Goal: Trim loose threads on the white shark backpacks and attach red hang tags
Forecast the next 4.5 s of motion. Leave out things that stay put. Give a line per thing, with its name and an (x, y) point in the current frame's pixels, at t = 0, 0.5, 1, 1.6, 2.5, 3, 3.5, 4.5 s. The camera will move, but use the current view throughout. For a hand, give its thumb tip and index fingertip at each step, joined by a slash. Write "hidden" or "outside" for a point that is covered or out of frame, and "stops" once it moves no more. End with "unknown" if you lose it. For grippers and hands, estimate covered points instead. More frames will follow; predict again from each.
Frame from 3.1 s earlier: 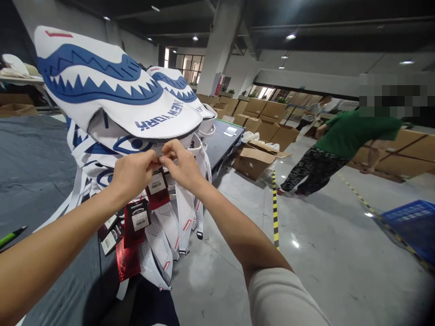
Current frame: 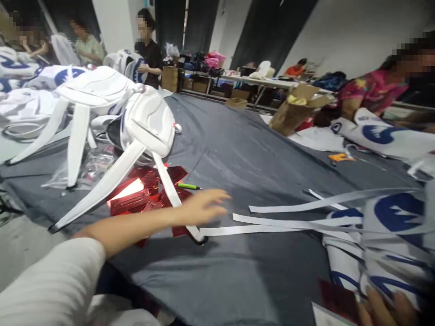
green pen-shaped thread trimmer: (188, 187) (182, 188) (189, 187) (134, 192) (167, 172) (152, 177) (133, 182) (165, 176)
white shark backpack: (146, 122) (146, 122) (146, 122) (152, 125) (157, 121) (155, 121) (141, 129) (132, 147)
clear plastic bag of black cards: (78, 168) (78, 168) (78, 168) (78, 168) (78, 168) (78, 168) (113, 184) (168, 230)
pile of red foil hang tags: (146, 195) (166, 205) (169, 213) (169, 205) (216, 193) stops
left hand: (229, 214)/(235, 203) (162, 204)/(157, 182) (180, 193)/(179, 180) (148, 173)/(137, 149) (129, 88)/(130, 99) (93, 72)/(90, 85) (66, 109)/(65, 115) (105, 127)/(98, 117)

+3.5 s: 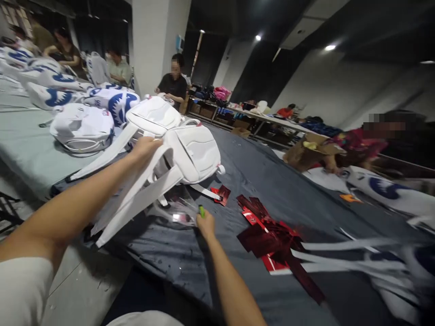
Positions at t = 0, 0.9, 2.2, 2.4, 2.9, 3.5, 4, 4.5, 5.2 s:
green pen-shaped thread trimmer: (202, 212) (221, 205) (245, 297) (216, 294) (219, 302) outside (240, 311) (188, 255) (193, 261)
white shark backpack: (190, 156) (168, 168) (163, 230) (161, 224) (153, 234) (163, 279) (160, 267) (161, 271) (154, 254)
clear plastic bag of black cards: (175, 210) (220, 261) (244, 236) (240, 230) stops
left hand: (165, 143)/(159, 147) (171, 154)/(160, 143) (122, 273)/(110, 279) (160, 306)/(176, 258) (169, 308)/(185, 291) (188, 278)/(195, 267) (182, 244)/(181, 242) (181, 245)/(179, 250) (177, 239)/(180, 246)
right hand: (203, 210)/(208, 207) (224, 213)/(218, 205) (241, 251)/(220, 244) (207, 256)/(209, 234) (208, 264)/(216, 252) (231, 299)/(232, 278) (224, 280)/(226, 266) (201, 256)/(193, 257) (187, 246)/(188, 247)

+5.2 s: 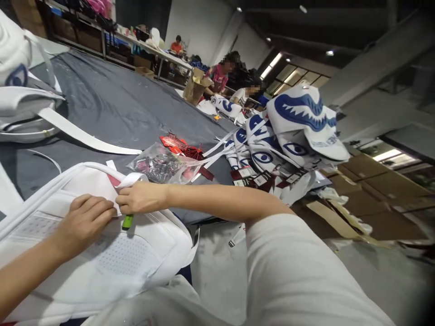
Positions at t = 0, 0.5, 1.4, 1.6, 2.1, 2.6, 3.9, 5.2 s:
green pen-shaped thread trimmer: (128, 220) (151, 197) (127, 198) (124, 201) (83, 180) (159, 191) (161, 199) (156, 193)
white shark backpack: (95, 240) (98, 236) (76, 243) (73, 242) (67, 259) (78, 249) (78, 229) (81, 227)
left hand: (108, 212)/(114, 215) (119, 209)/(121, 208) (117, 213)/(117, 218) (116, 214)/(117, 218) (65, 214)/(43, 186) (111, 222)/(110, 208) (134, 213)/(132, 215) (132, 212)/(130, 217)
right hand: (123, 209)/(126, 209) (145, 208)/(140, 210) (131, 209)/(132, 214) (130, 207)/(132, 209) (83, 196)/(88, 202) (139, 187)/(140, 194) (144, 197)/(146, 203) (140, 197)/(143, 201)

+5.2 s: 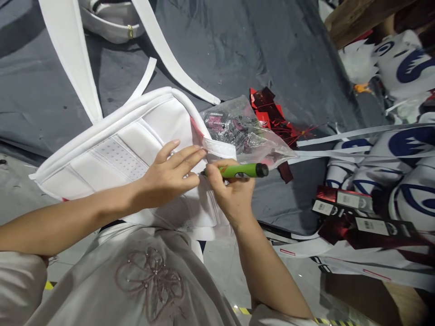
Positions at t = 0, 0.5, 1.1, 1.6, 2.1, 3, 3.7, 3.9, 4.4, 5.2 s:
green pen-shaped thread trimmer: (237, 170) (238, 157) (238, 157) (247, 192) (192, 252) (185, 148) (188, 148) (232, 176) (184, 173) (181, 177)
white shark backpack: (139, 163) (133, 168) (130, 169) (149, 185) (154, 237) (152, 192) (154, 190) (161, 190) (154, 188) (149, 190)
left hand: (191, 174)/(188, 179) (190, 175)/(191, 180) (190, 172)/(190, 178) (175, 163)/(169, 161) (139, 201)/(139, 194) (162, 152)/(192, 105) (169, 149)/(195, 107) (169, 152)/(192, 108) (170, 142)/(190, 113) (171, 140)/(188, 113)
right hand: (211, 163)/(211, 170) (209, 160)/(211, 169) (209, 160)/(211, 168) (212, 180)/(213, 173) (176, 222)/(179, 231) (179, 156)/(187, 133) (180, 153)/(189, 131) (205, 163)/(205, 149) (180, 175)/(169, 168) (174, 176)/(168, 169)

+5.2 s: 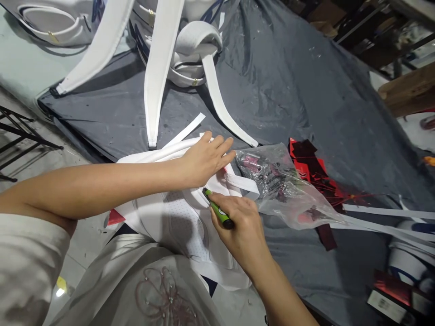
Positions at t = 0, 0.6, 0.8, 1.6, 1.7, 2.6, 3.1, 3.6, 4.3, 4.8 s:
green pen-shaped thread trimmer: (219, 209) (213, 207) (214, 216) (239, 186) (228, 156) (250, 203) (199, 191) (192, 188) (193, 191) (191, 186)
white shark backpack: (180, 210) (182, 212) (182, 211) (184, 218) (184, 217) (181, 214) (181, 209) (181, 210) (183, 213) (181, 210)
left hand: (213, 171)/(234, 152) (211, 171)/(235, 152) (182, 177)/(226, 133) (179, 161)/(215, 134) (179, 161)/(214, 132) (177, 160)/(210, 128) (178, 159)/(194, 125) stops
right hand: (212, 206)/(208, 198) (209, 206)/(204, 196) (204, 210)/(199, 200) (215, 186)/(218, 170) (208, 175)/(214, 157) (226, 191)/(234, 173) (194, 189)/(189, 181) (189, 185)/(184, 174) stops

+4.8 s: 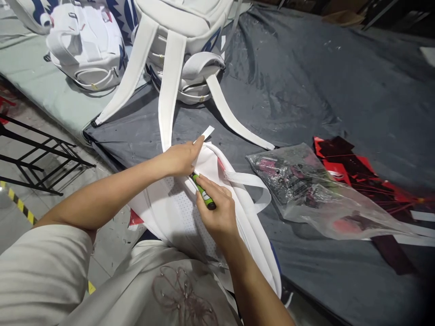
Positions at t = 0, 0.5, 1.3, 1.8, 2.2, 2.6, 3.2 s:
green pen-shaped thread trimmer: (203, 191) (196, 193) (297, 236) (354, 261) (422, 304) (359, 273) (249, 219)
white shark backpack: (197, 216) (188, 210) (190, 204) (188, 207) (185, 207) (200, 231) (197, 229)
clear plastic bag of black cards: (306, 190) (306, 190) (322, 193) (322, 196) (316, 198) stops
small black card with pink print: hidden hidden hidden hidden (383, 270) (265, 252) (218, 193)
left hand: (191, 168)/(202, 138) (189, 166)/(198, 137) (195, 158)/(199, 136) (195, 159)/(198, 136) (198, 158)/(200, 132) (270, 251)/(264, 233) (180, 185)/(173, 152)
right hand: (202, 192)/(195, 181) (193, 192)/(187, 180) (298, 219)/(295, 206) (307, 213)/(317, 209) (405, 280)/(384, 268) (282, 275)/(268, 262) (243, 208)/(228, 205)

